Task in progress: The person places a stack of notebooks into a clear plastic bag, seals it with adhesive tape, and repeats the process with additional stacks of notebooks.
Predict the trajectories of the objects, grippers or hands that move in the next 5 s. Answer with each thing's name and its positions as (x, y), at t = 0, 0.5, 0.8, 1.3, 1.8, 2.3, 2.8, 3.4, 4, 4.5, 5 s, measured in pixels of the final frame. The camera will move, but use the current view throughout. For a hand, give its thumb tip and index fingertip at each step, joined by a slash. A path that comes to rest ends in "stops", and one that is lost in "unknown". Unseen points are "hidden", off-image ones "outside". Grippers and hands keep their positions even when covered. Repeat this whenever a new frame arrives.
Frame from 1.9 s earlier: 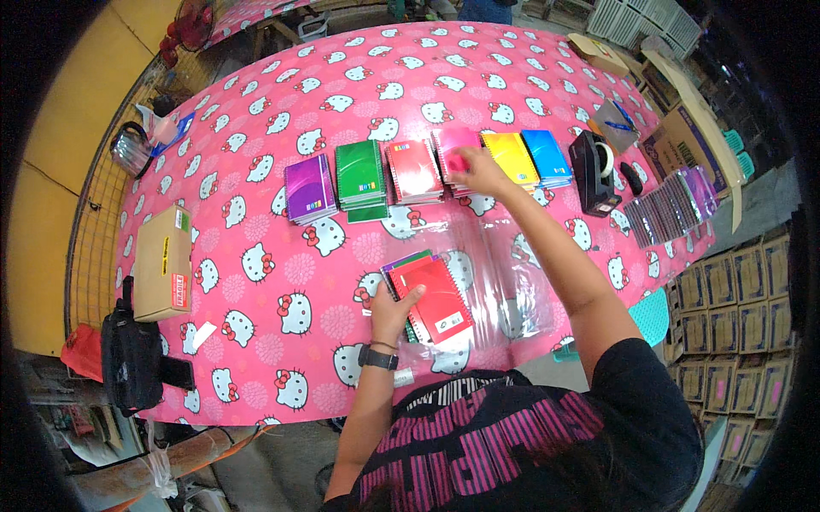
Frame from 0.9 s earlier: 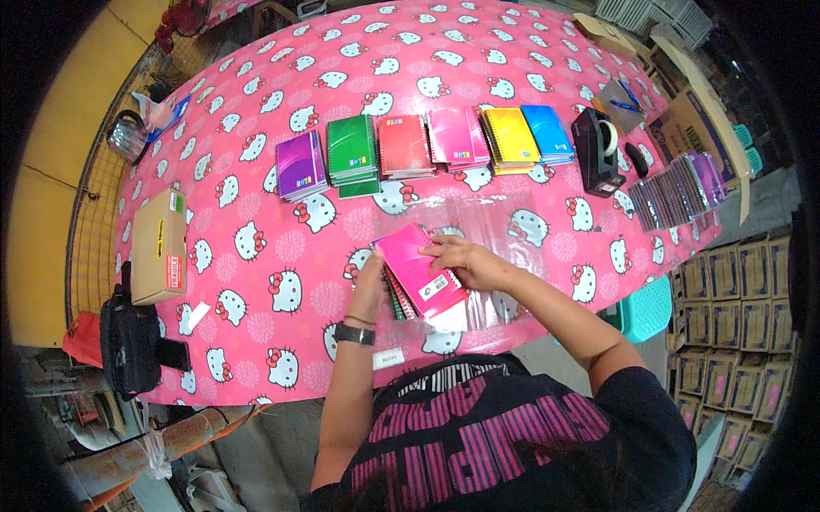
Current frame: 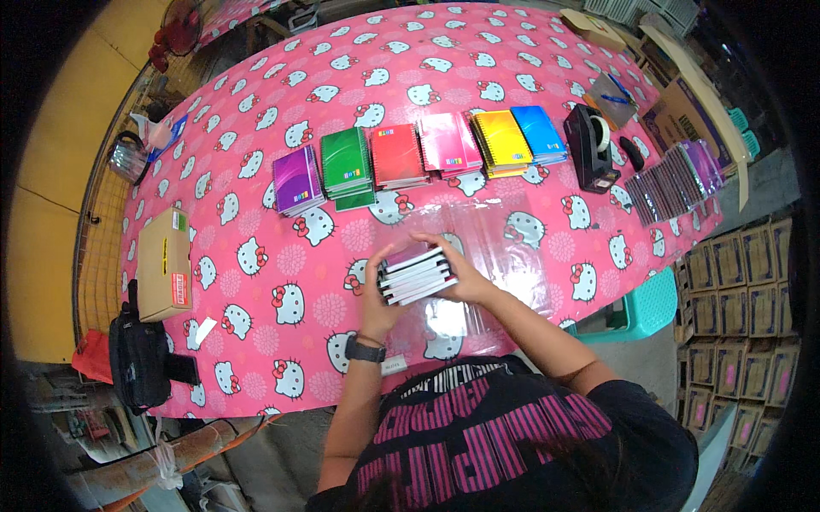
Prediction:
stack of spiral notebooks: (414, 273) (413, 269) (406, 251) (424, 272) (425, 273) (421, 270) (427, 274) (421, 279) (414, 270) (436, 292) (433, 282)
pink spiral notebook: (409, 253) (417, 259) (421, 263) (428, 268) (428, 269) (415, 264) (453, 271) (450, 262) hidden hidden hidden
yellow spiral notebook: (502, 137) (502, 137) (502, 137) (503, 132) (499, 131) (462, 256) (425, 266) (421, 237) (427, 282) hidden hidden
blue spiral notebook: (539, 132) (539, 132) (539, 132) (539, 132) (539, 132) (539, 132) (537, 127) (427, 281) (432, 299) hidden hidden
left hand: (421, 289)/(393, 252) (417, 285)/(385, 254) (411, 274)/(387, 247) (426, 268)/(414, 259) (410, 265)/(411, 268) (401, 261)/(408, 268) (413, 271)/(410, 260) (417, 270)/(410, 261) (424, 307)/(387, 265) (443, 317)/(408, 271) (443, 307)/(410, 274)
right hand: (427, 293)/(417, 239) (423, 286)/(412, 235) (420, 274)/(410, 235) (488, 159)/(495, 150) (484, 163)/(506, 130) (452, 229)/(441, 216) (538, 157)/(536, 140) (459, 289)/(465, 279) (472, 309)/(484, 235) (446, 311)/(440, 263) (447, 304)/(441, 258)

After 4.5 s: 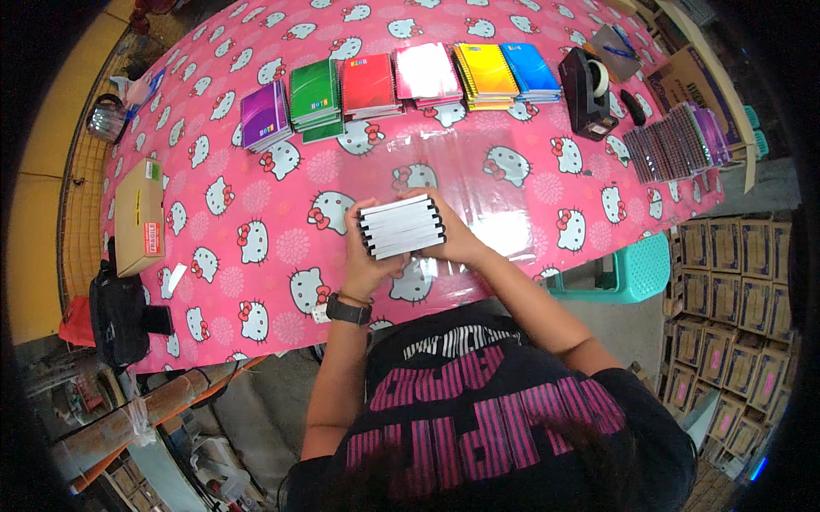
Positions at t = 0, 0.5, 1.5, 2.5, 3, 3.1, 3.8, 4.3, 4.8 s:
stack of spiral notebooks: (401, 227) (398, 216) (395, 203) (397, 199) (401, 199) (396, 203) (405, 202) (400, 208) (407, 206)
clear plastic bag: (429, 205) (429, 205) (452, 205) (414, 223) (400, 168) (382, 179) (407, 205) stops
left hand: (409, 254)/(370, 202) (409, 244)/(374, 207) (387, 187)/(376, 197) (406, 214)/(371, 177) (405, 215)/(365, 181) (398, 219)/(360, 189) (372, 208)/(369, 196) (371, 214)/(368, 198) (379, 205)/(372, 190)
right hand: (413, 248)/(406, 195) (414, 241)/(408, 190) (472, 166)/(471, 162) (406, 270)/(394, 256) (376, 114)/(381, 91) (383, 137)/(376, 108) (422, 209)/(433, 176) (412, 228)/(423, 166) (415, 228)/(418, 162)

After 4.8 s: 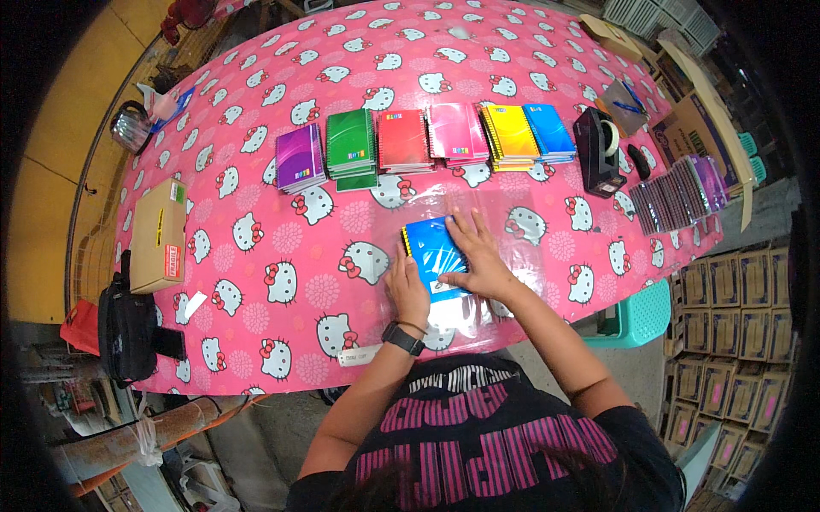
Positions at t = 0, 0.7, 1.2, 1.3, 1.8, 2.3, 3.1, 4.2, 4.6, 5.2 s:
clear plastic bag: (437, 262) (419, 265) (423, 259) (432, 261) (437, 266) (438, 264) (437, 262) (433, 262) (430, 265) (440, 263)
left hand: (408, 257)/(400, 241) (370, 255)/(365, 247) (386, 274)/(359, 237) (409, 269)/(370, 222) (436, 325)/(433, 303) (419, 280)/(413, 252) (428, 282)/(414, 243) (434, 282)/(428, 238) (432, 282)/(428, 239) (446, 281)/(425, 221)
right hand: (441, 281)/(447, 220) (441, 286)/(434, 228) (437, 292)/(421, 265) (418, 278)/(422, 264) (419, 256)/(428, 255) (438, 273)/(425, 264) (440, 302)/(422, 242) (612, 167)/(621, 163) (607, 192)/(613, 188) (438, 259)/(460, 233)

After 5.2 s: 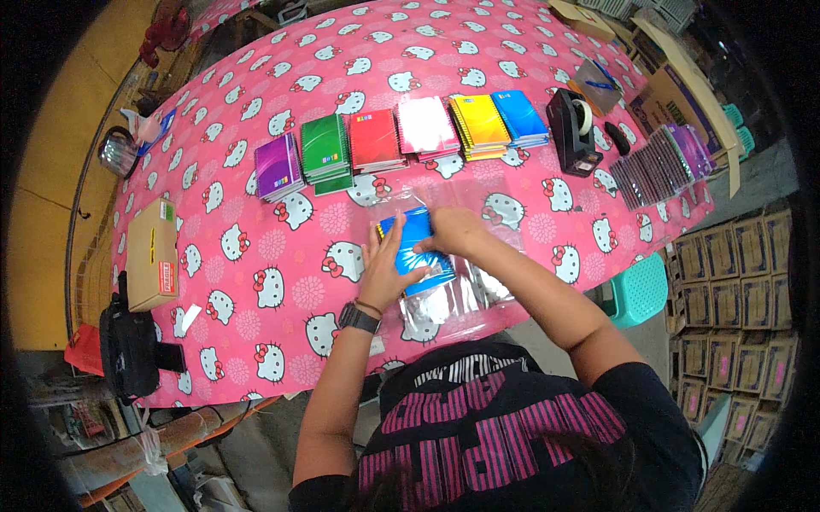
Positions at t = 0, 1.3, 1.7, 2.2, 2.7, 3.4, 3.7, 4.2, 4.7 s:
stack of spiral notebooks: (416, 252) (420, 254) (409, 264) stops
left hand: (427, 273)/(401, 216) (425, 286)/(384, 231) (411, 295)/(380, 256) (384, 311)/(391, 275) (391, 313)/(387, 267) (406, 318)/(419, 277) stops
right hand: (416, 252)/(437, 225) (432, 288)/(436, 209) (467, 283)/(450, 243) (462, 291)/(420, 277) (463, 295)/(413, 289) (435, 272)/(412, 247) (528, 166)/(530, 156) (594, 143)/(593, 150) (465, 199)/(470, 208)

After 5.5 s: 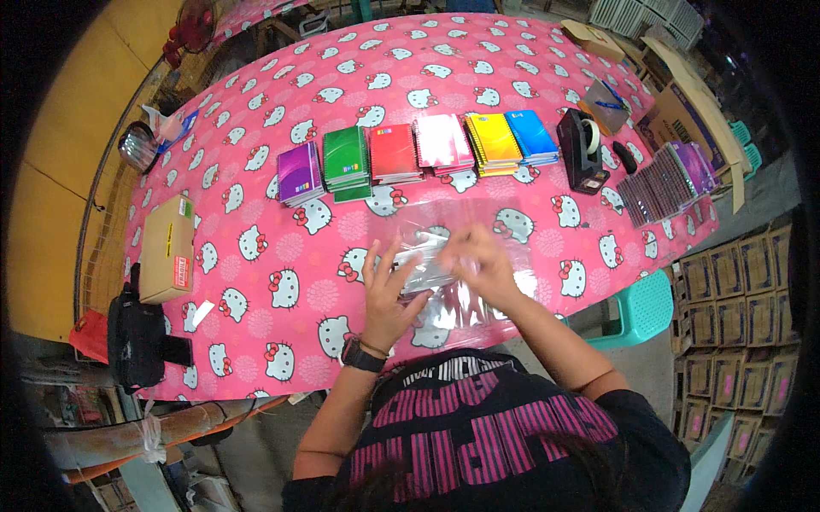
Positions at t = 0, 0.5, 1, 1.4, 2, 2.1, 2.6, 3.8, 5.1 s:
left hand: (426, 295)/(413, 253) (428, 294)/(428, 261) (424, 287)/(420, 265) (419, 283)/(397, 254) (434, 305)/(421, 271) (434, 304)/(421, 270) (443, 305)/(422, 269) (446, 297)/(453, 237) (414, 298)/(392, 249)
right hand: (445, 266)/(443, 247) (455, 281)/(437, 242) (439, 291)/(435, 269) (415, 258)/(425, 248) (595, 164)/(599, 169) (593, 161)/(594, 171) (549, 190)/(547, 191) (690, 293)/(676, 267) (435, 293)/(428, 238)

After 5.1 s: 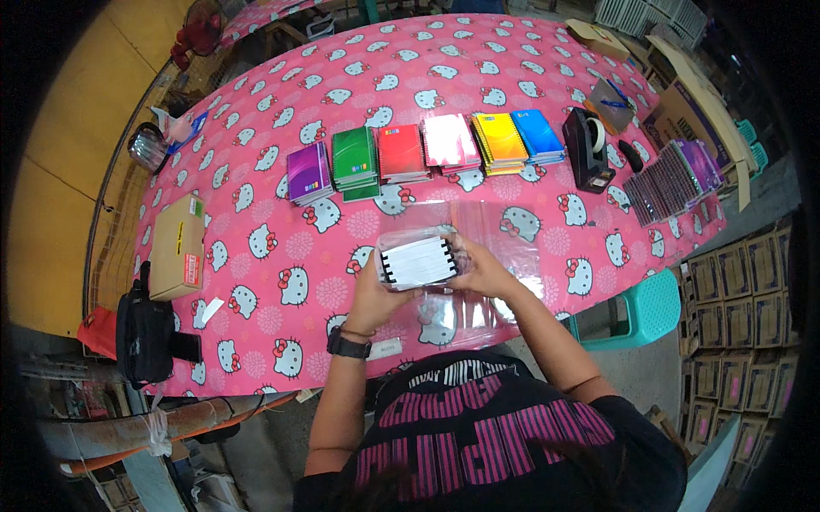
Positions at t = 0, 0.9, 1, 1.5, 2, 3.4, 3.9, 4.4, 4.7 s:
left hand: (422, 295)/(400, 246) (397, 320)/(401, 277) (399, 317)/(407, 274) (411, 313)/(427, 271) (409, 314)/(424, 274) (410, 315)/(429, 272) (397, 309)/(396, 266) (396, 282)/(376, 235) (413, 243)/(411, 232)
right hand: (443, 290)/(436, 236) (471, 291)/(423, 279) (467, 295)/(420, 281) (464, 255)/(442, 233) (600, 171)/(598, 176) (413, 260)/(428, 258) (446, 266)/(460, 240) (442, 242)/(444, 217) (426, 256)/(422, 241)

